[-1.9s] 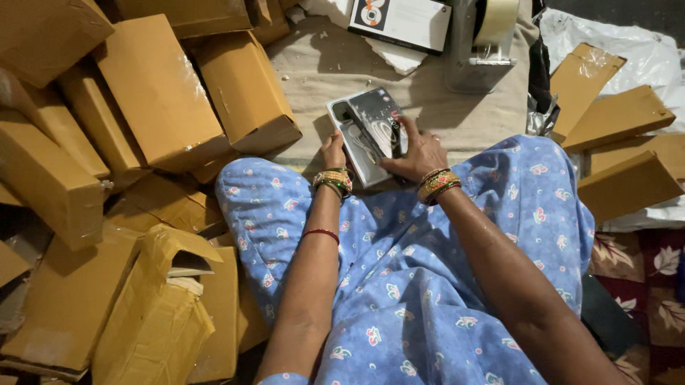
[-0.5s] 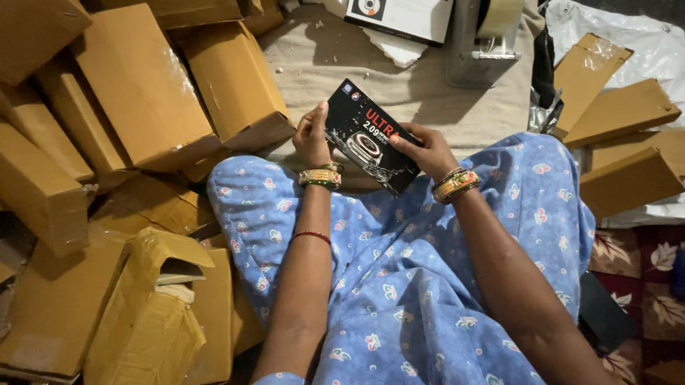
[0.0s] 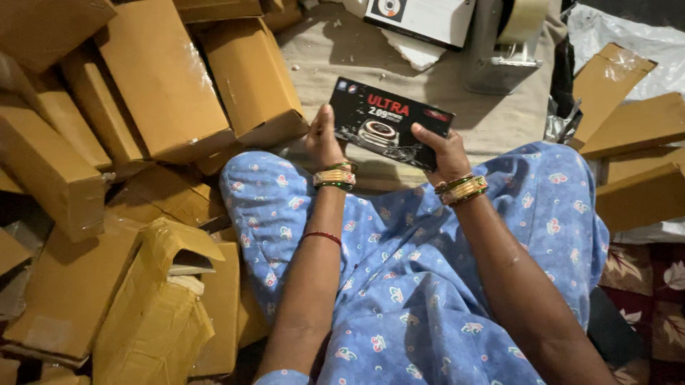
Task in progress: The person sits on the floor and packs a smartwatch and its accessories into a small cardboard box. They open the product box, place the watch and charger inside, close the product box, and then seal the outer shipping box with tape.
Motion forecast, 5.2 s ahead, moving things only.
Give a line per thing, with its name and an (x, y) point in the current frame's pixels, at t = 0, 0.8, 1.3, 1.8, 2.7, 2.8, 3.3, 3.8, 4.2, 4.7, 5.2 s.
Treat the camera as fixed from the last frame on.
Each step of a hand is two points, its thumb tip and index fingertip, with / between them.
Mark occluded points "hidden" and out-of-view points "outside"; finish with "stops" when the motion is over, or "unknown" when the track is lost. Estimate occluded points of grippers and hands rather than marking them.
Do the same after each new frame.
black ULTRA smartwatch box: (390, 124) (433, 85) (448, 80) (508, 47) (503, 45) (503, 47) (472, 94) (438, 99) (471, 95) (490, 93) (489, 108)
small brown cardboard shipping box: hidden hidden hidden (390, 6) (429, 125) (430, 126) (405, 161) (418, 170) (436, 152) (406, 139) (404, 133)
left hand: (323, 110)/(325, 106) (305, 35)/(282, 9) outside outside (391, 115)/(413, 97) (397, 114)/(423, 94) (405, 141)/(407, 131) (427, 147)/(430, 123) (429, 149)/(428, 132) (385, 121)/(393, 94) (382, 122)/(389, 89)
right hand: (421, 125)/(418, 115) (461, 92)/(460, 84) (473, 88)/(474, 82) (541, 81)/(534, 59) (554, 85)/(527, 44) (557, 86)/(533, 43) (537, 111)/(521, 59) (500, 112)/(478, 92) (523, 118)/(528, 94) (532, 111)/(548, 82) (540, 131)/(553, 84)

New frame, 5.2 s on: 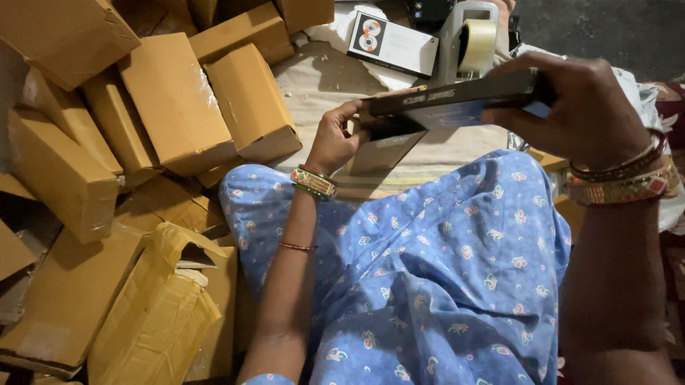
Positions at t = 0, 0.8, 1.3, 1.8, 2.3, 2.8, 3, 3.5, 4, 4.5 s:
black ULTRA smartwatch box: (449, 105) (387, 125) (380, 128) (381, 126) (393, 131) (399, 139) (400, 139) (401, 146) (405, 150) (403, 156)
small brown cardboard shipping box: (385, 142) (382, 135) (380, 133) (383, 132) (392, 131) (400, 131) (401, 130) (402, 137) (404, 141) (403, 147)
left hand: (366, 133)/(370, 105) (356, 129)/(363, 111) (348, 128)/(357, 108) (341, 124)/(329, 115) (372, 130)/(358, 105) (392, 115)/(381, 108) (390, 115)/(376, 110) (390, 120)/(376, 117) stops
right hand: (490, 120)/(495, 82) (431, 75)/(432, 65) (409, 120)/(428, 87) (408, 114)/(426, 77) (409, 117)/(418, 90) (408, 122)/(424, 100) (416, 115)/(424, 99) (425, 117)/(427, 109) (421, 126)/(425, 112) (460, 104)/(432, 115)

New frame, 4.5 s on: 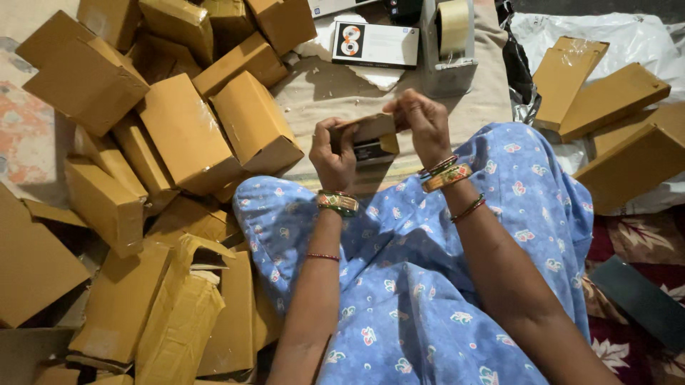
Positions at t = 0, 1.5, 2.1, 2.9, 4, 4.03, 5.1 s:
black ULTRA smartwatch box: (368, 151) (354, 150) (359, 136) (356, 116) (354, 120) (354, 120) (364, 130)
small brown cardboard shipping box: (366, 142) (355, 146) (357, 129) (357, 109) (354, 108) (354, 108) (363, 118)
left hand: (352, 124)/(340, 123) (348, 135)/(338, 129) (354, 127)/(347, 119) (348, 100)/(344, 89) (359, 96)/(357, 85) (359, 96)/(357, 85) (361, 98)/(358, 92)
right hand: (408, 94)/(388, 109) (400, 94)/(397, 100) (450, 63)/(456, 68) (457, 89)/(463, 90) (362, 78)/(369, 80) (362, 78)/(369, 79) (375, 90)/(381, 86)

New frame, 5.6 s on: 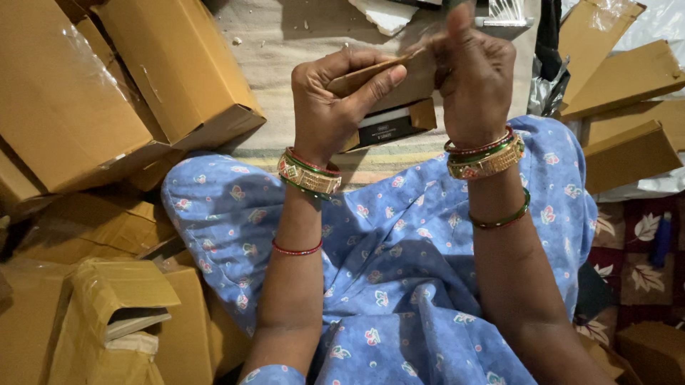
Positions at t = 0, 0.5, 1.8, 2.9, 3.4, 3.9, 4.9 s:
black ULTRA smartwatch box: (385, 129) (382, 128) (375, 119) (382, 116) (382, 107) (391, 94) hidden
small brown cardboard shipping box: (391, 105) (384, 105) (379, 96) (384, 93) (385, 83) (387, 86) (379, 96)
left hand: (397, 72)/(393, 62) (391, 74)/(386, 63) (381, 68)/(375, 56) (383, 81)/(386, 57) (361, 59)/(362, 52) (369, 89)/(364, 33) (349, 109)/(346, 79)
right hand: (459, 17)/(423, 42) (407, 74)/(413, 56) (429, 50)/(451, 38) (431, 48)/(436, 35) (432, 40)/(431, 34) (430, 68)/(445, 44) (413, 89)/(421, 74)

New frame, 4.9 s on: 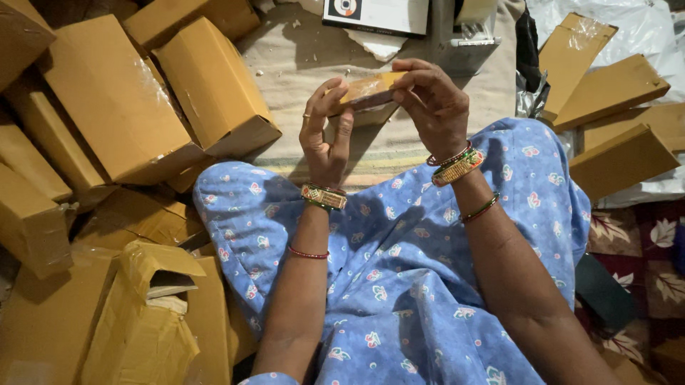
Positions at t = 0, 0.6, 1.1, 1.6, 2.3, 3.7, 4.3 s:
small brown cardboard shipping box: (370, 99) (370, 95) (368, 97) (371, 97) (356, 99) (370, 101) (367, 83)
left hand: (348, 111)/(343, 87) (353, 103)/(358, 88) (370, 111)/(359, 91) (373, 109)/(371, 91) (362, 96)/(336, 68) (373, 114)/(360, 85) (370, 95)/(354, 72)
right hand: (396, 94)/(400, 81) (394, 90)/(401, 77) (391, 97)/(400, 80) (390, 97)/(397, 90) (390, 104)/(388, 81) (479, 40)/(496, 37) (498, 36)/(495, 38)

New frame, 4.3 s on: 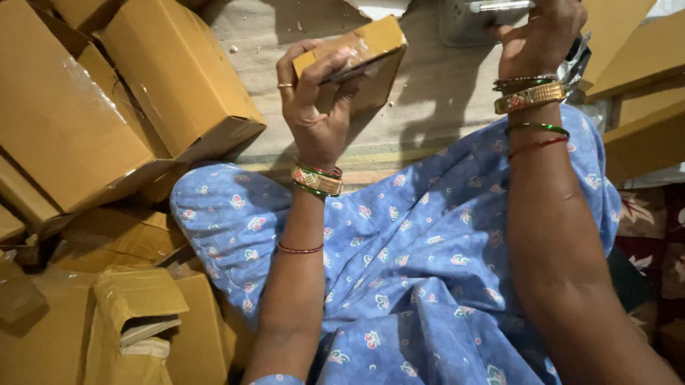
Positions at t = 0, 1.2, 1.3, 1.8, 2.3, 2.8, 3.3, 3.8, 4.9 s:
small brown cardboard shipping box: (359, 66) (366, 103) (363, 103) (365, 106) (358, 116) (389, 87) (374, 100) (386, 93) (372, 83)
strip of clear tape: hidden (393, 80) (380, 75) (382, 58) (397, 49) (413, 40) (420, 70) (429, 73) (427, 64)
left hand: (363, 81)/(341, 55) (368, 83)/(351, 48) (370, 85)/(353, 48) (369, 81)/(358, 59) (335, 60)/(342, 60) (371, 95)/(327, 46) (318, 111)/(319, 113) (331, 117)/(337, 113) (281, 116)/(286, 109)
right hand: outside (404, 77)/(404, 68) (380, 79)/(383, 71) (383, 78)/outside (362, 99)/(351, 77) (425, 47)/(435, 34) (445, 71)/(448, 72) (343, 129)/(340, 90) (465, 40)/(454, 55)

